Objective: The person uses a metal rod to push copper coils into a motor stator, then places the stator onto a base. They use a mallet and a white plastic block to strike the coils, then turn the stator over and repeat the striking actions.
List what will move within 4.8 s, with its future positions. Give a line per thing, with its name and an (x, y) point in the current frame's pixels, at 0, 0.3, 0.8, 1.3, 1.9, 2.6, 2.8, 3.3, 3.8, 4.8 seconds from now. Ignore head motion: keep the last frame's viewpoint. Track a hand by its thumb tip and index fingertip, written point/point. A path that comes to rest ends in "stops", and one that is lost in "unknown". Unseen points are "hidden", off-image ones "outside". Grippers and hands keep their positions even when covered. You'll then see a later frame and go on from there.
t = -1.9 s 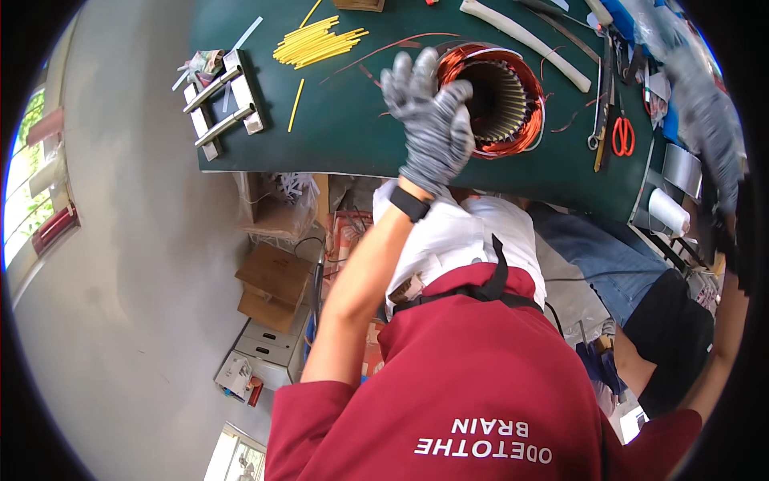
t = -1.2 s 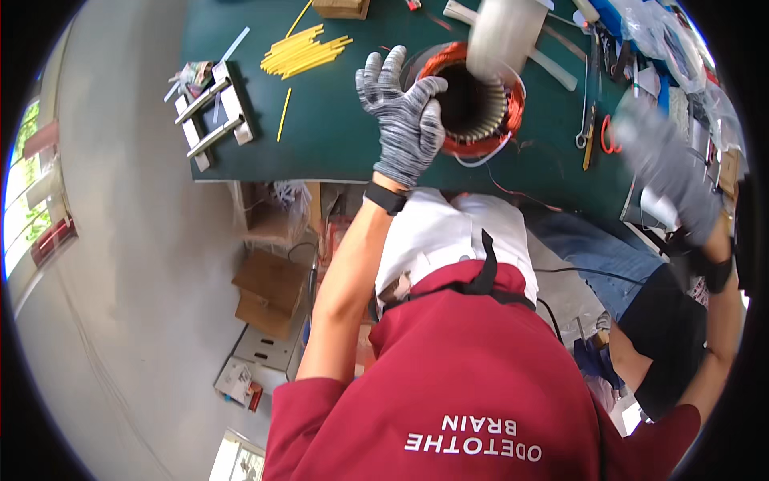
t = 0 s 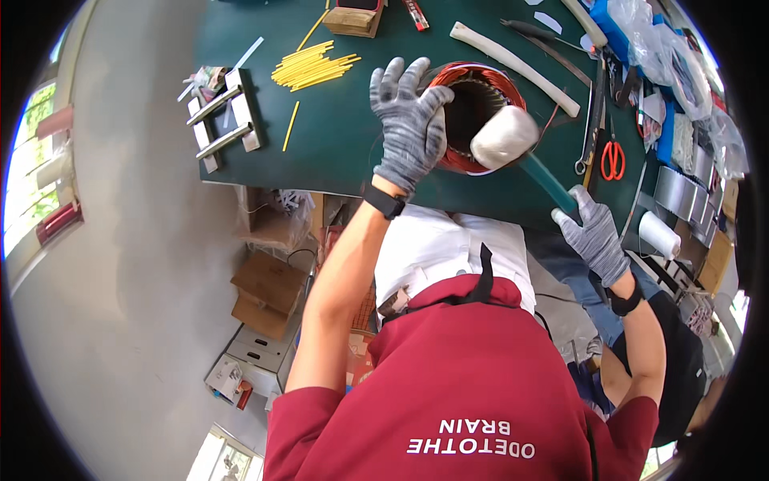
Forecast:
motor stator with copper coils: (471, 117) (473, 113) (471, 120) (472, 116) (472, 116) (472, 116) (472, 116) (472, 116) (472, 116) (492, 102)
white mallet with green handle: (521, 156) (577, 139) (568, 128) stops
left hand: (445, 106)/(449, 95) (391, 165)/(397, 144) (417, 56)/(408, 35) (261, 117)/(279, 100) (194, 252)/(213, 251) (378, 114)/(394, 115) (366, 137)/(383, 135) (442, 129)/(460, 116) (454, 137)/(465, 128) (450, 56)/(448, 73)
right hand: (557, 214)/(567, 193) (565, 178)/(569, 181) (520, 109)/(501, 98) outside (569, 58)/(550, 68) (577, 117)/(556, 115) (553, 133)/(538, 136) (457, 129)/(453, 122) (510, 188)/(503, 174) (525, 136)/(514, 125)

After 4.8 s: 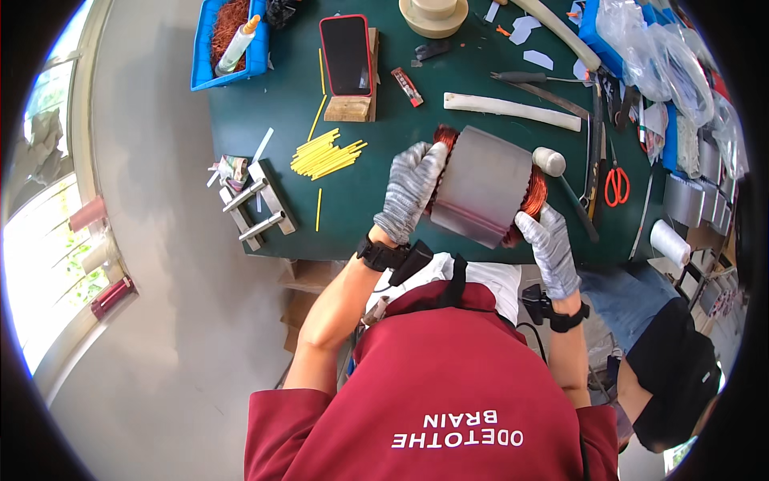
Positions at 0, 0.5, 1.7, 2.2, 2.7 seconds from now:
motor stator with copper coils: (485, 186) (460, 211) (471, 203) (456, 209) (477, 208)
white mallet with green handle: (561, 180) (561, 180) hidden hidden (514, 213)
left hand: (443, 147)/(444, 159) (445, 222)/(432, 172) (415, 205)/(406, 181) (416, 202)/(407, 175) (447, 211)/(452, 202)
right hand: (516, 215)/(508, 201) (511, 228)/(504, 224) (612, 244)/(601, 233) (609, 277)/(612, 265) (580, 279)/(583, 263)

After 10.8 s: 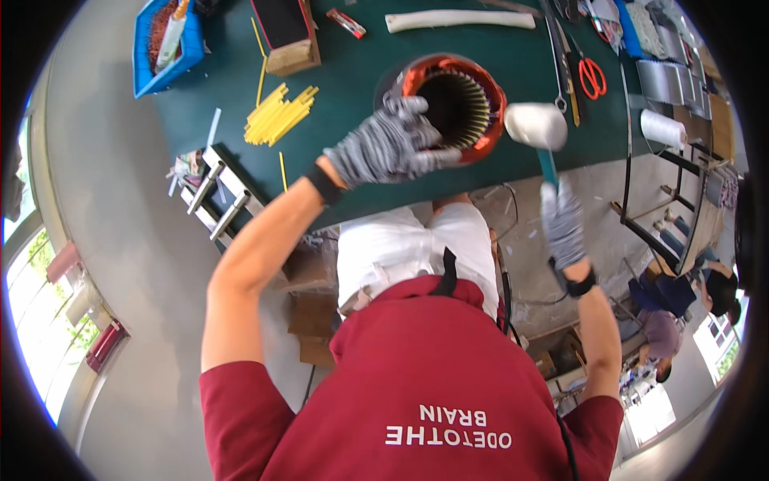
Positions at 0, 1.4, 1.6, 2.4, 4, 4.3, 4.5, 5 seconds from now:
white mallet with green handle: (542, 144) (707, 121) (581, 132) (558, 99) (471, 54) (478, 48) (473, 44) (526, 46)
left hand: (428, 162)/(453, 158) (467, 163)/(476, 122) (465, 161)/(486, 131) (415, 141)/(434, 132) (408, 116)/(419, 115) (419, 98)/(435, 90) (411, 128)/(425, 99) (410, 92)/(433, 74)
right hand: (546, 201)/(547, 184) (686, 154)/(674, 134) (572, 192)/(568, 178) (584, 152)/(580, 139) (536, 67)/(520, 58) (552, 72)/(529, 60) (548, 65)/(528, 52) (559, 85)/(559, 88)

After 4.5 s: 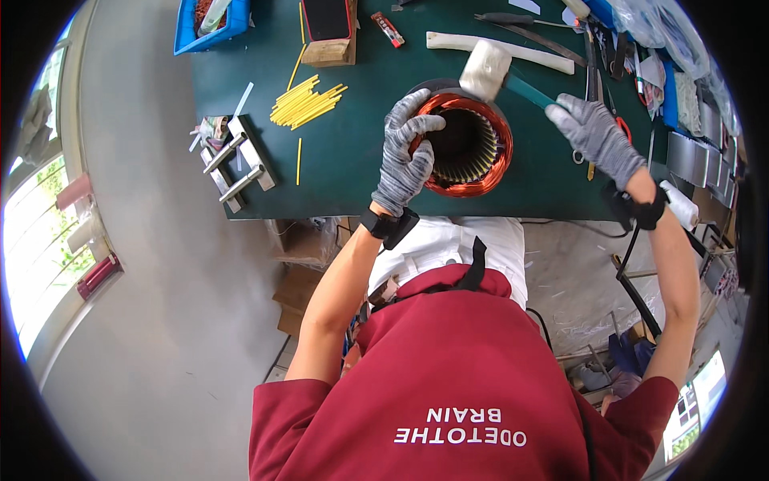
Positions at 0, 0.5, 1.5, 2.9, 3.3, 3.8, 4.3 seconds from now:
motor stator with copper coils: (461, 142) (461, 133) (439, 143) (445, 158) (449, 151) stops
white mallet with green handle: (505, 81) (557, 93) (536, 104) stops
white plastic bar: (505, 48) (505, 48) (505, 48) (487, 103) (621, 101) (602, 119) (421, 14)
left hand: (424, 149)/(442, 126) (430, 115)/(456, 104) (413, 139)/(436, 138) (427, 136)/(441, 145) (427, 143)/(438, 145) (450, 146)/(455, 100) (504, 49)/(495, 52)
right hand: (574, 118)/(556, 101) (579, 139)/(578, 142) (563, 93)/(567, 73) (517, 174)/(520, 170) (554, 120)/(560, 101) (499, 121)/(499, 111) (567, 82)/(565, 70)

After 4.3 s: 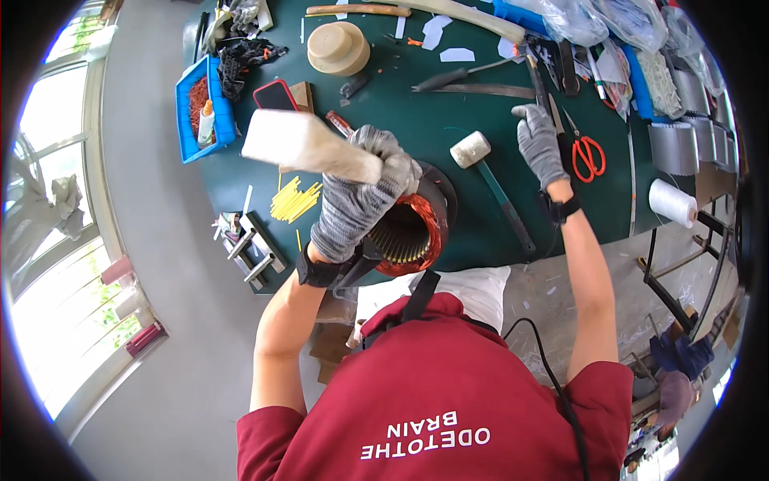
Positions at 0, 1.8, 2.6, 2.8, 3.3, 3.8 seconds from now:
white mallet with green handle: (484, 171) (484, 171) (484, 171) (478, 165) (473, 146) (433, 144)
white plastic bar: (324, 150) (366, 255) (370, 242) (367, 211) (249, 172) (298, 178)
curved cream plastic bar: (461, 13) (469, 206) (498, 101) (504, 95) stops
left hand: (393, 157)/(389, 161) (376, 257)/(367, 261) (376, 242)/(363, 213) (375, 221)/(369, 190) (290, 145)/(290, 146) (355, 159)/(346, 180)
right hand: (515, 122)/(511, 110) (512, 245)/(519, 226) (503, 192)/(504, 168) (510, 182)/(508, 160) (506, 177)/(502, 168) (479, 155)/(464, 149)

